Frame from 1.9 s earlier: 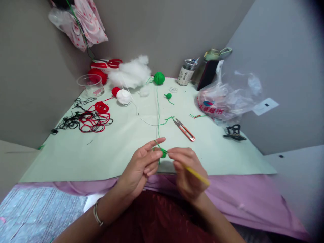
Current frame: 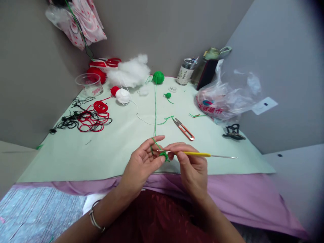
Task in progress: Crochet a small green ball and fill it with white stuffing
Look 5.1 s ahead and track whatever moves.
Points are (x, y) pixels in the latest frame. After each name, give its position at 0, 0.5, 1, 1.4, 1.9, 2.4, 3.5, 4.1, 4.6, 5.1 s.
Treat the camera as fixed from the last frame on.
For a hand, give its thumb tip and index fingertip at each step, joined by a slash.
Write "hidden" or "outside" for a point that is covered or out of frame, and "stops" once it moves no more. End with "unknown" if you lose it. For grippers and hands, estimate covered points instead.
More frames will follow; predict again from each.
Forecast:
yellow-handled crochet hook: (195, 154) (204, 157) (178, 191) (198, 161) (202, 156) (201, 147) (187, 187) (187, 179) (203, 148) (199, 183)
left hand: (168, 155)/(164, 138) (165, 153)/(165, 139) (168, 154)/(165, 138) (169, 155)/(168, 140) (166, 151)/(167, 142) (166, 155)/(168, 145) (165, 152)/(167, 140) (168, 153)/(163, 136) (169, 154)/(163, 135) (166, 151)/(159, 133)
right hand: (177, 151)/(170, 151) (184, 155)/(175, 156) (168, 165)/(159, 160) (176, 153)/(169, 153) (182, 152)/(175, 153) (188, 149)/(179, 152) (170, 164)/(163, 159) (169, 159)/(163, 154) (189, 149)/(180, 152) (175, 166)/(166, 161)

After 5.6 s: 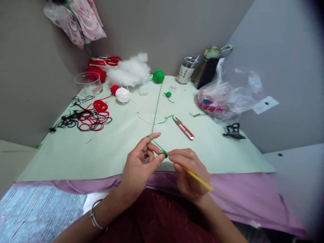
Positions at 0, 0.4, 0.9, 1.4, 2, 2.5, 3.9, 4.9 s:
yellow-handled crochet hook: (196, 178) (203, 154) (205, 161) (198, 146) (202, 179) (209, 161) (181, 154) (182, 132)
small green crochet piece in progress: (165, 154) (164, 155) (160, 151) (166, 157) (164, 156) (163, 153) (156, 155) (159, 121)
left hand: (166, 154)/(160, 135) (166, 152)/(165, 138) (164, 148)/(166, 140) (167, 155)/(167, 144) (165, 155)/(165, 145) (166, 151)/(166, 138) (158, 147)/(153, 150) (161, 111)/(159, 116)
right hand: (176, 163)/(166, 159) (185, 152)/(176, 152) (181, 154)/(175, 151) (185, 146)/(177, 149) (180, 166)/(169, 162) (186, 155)/(176, 153) (154, 159)/(150, 160) (177, 111)/(177, 124)

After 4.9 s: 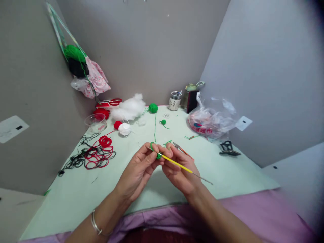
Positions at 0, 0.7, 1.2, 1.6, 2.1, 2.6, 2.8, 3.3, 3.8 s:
yellow-handled crochet hook: (177, 164) (156, 159) (150, 153) (153, 157) (152, 156) (153, 157) (156, 156) (159, 154) (160, 153)
small green crochet piece in progress: (158, 156) (154, 143) (147, 140) (151, 142) (150, 144) (153, 145) (154, 146) (151, 144) (152, 143)
left hand: (159, 149)/(158, 152) (157, 142)/(156, 147) (153, 139)/(151, 142) (153, 142)/(155, 145) (153, 142)/(149, 144) (154, 143)/(151, 143) (155, 143)/(152, 143) (152, 141)/(153, 145) (153, 142)/(152, 146)
right hand: (171, 145)/(174, 155) (156, 140)/(163, 145) (155, 138)/(155, 143) (153, 140)/(152, 143) (154, 143)/(149, 146) (151, 141)/(153, 144) (150, 140)/(154, 144) (153, 145)/(152, 145) (153, 144)/(153, 145)

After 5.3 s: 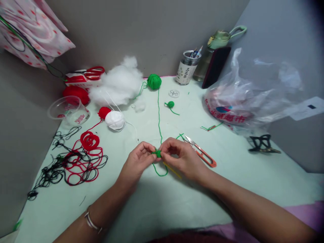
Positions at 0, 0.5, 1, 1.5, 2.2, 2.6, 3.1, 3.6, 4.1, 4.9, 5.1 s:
yellow-handled crochet hook: (173, 171) (172, 175) (171, 171) (183, 182) (208, 222) outside outside outside outside outside outside
small green crochet piece in progress: (158, 154) (158, 157) (154, 156) (163, 166) (176, 198) outside outside outside outside outside outside
orange thread snips: (201, 152) (201, 152) (189, 141) (194, 146) (192, 170) (218, 166) stops
left hand: (160, 153)/(154, 152) (163, 155)/(154, 156) (158, 156)/(151, 154) (166, 165)/(157, 161) (180, 200)/(168, 191) (193, 240)/(179, 212) outside outside outside outside/(112, 196) unknown
right hand: (162, 155)/(162, 156) (162, 158)/(162, 162) (171, 148)/(168, 152) (206, 155)/(198, 154) (203, 189)/(191, 187) outside outside outside outside outside outside

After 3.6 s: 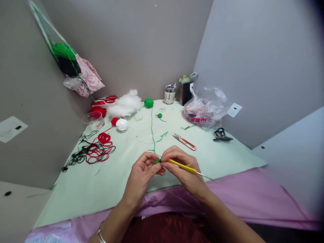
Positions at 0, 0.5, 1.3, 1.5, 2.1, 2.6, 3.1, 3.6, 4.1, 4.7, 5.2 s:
yellow-handled crochet hook: (184, 167) (195, 160) (197, 161) (195, 167) (189, 174) (191, 170) (187, 171) (189, 163) (188, 159) (193, 155) (196, 184)
small green crochet piece in progress: (159, 161) (174, 159) (175, 159) (171, 163) (168, 161) (168, 160) (165, 160) (165, 163) (167, 165) (166, 167) (164, 166)
left hand: (164, 163)/(160, 161) (143, 156)/(142, 157) (131, 140)/(126, 129) (153, 150)/(163, 135) (172, 162)/(169, 152) (169, 159)/(166, 150) (166, 159)/(164, 149) (165, 161)/(161, 150) (168, 163)/(164, 152) (165, 162)/(164, 154) (167, 166)/(160, 154)
right hand: (162, 163)/(163, 164) (175, 158)/(178, 158) (175, 157)/(179, 156) (171, 163)/(174, 163) (170, 165)/(171, 164) (170, 163)/(173, 162) (167, 164)/(169, 164) (173, 161)/(168, 161) (173, 159)/(170, 157) (182, 156)/(176, 161) (176, 174)/(166, 171)

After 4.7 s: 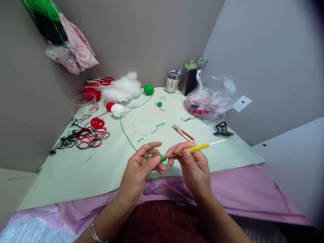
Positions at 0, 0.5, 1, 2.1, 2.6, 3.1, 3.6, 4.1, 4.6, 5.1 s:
yellow-handled crochet hook: (196, 148) (196, 182) (199, 153) (202, 159) (203, 178) (205, 173) (203, 171) (202, 174) (199, 164) (195, 149)
left hand: (162, 154)/(161, 144) (164, 158)/(158, 144) (162, 156)/(160, 142) (163, 158)/(161, 145) (164, 158)/(158, 143) (162, 157)/(154, 140) (161, 158)/(155, 141) (161, 159)/(155, 143) (162, 159)/(156, 142) (163, 160)/(160, 144)
right hand: (182, 149)/(175, 154) (173, 168)/(163, 165) (182, 152)/(173, 155) (180, 157)/(171, 158) (178, 167)/(169, 165) (177, 165)/(168, 164) (177, 165)/(168, 166) (176, 166)/(168, 166) (176, 158)/(168, 159) (183, 150)/(174, 155)

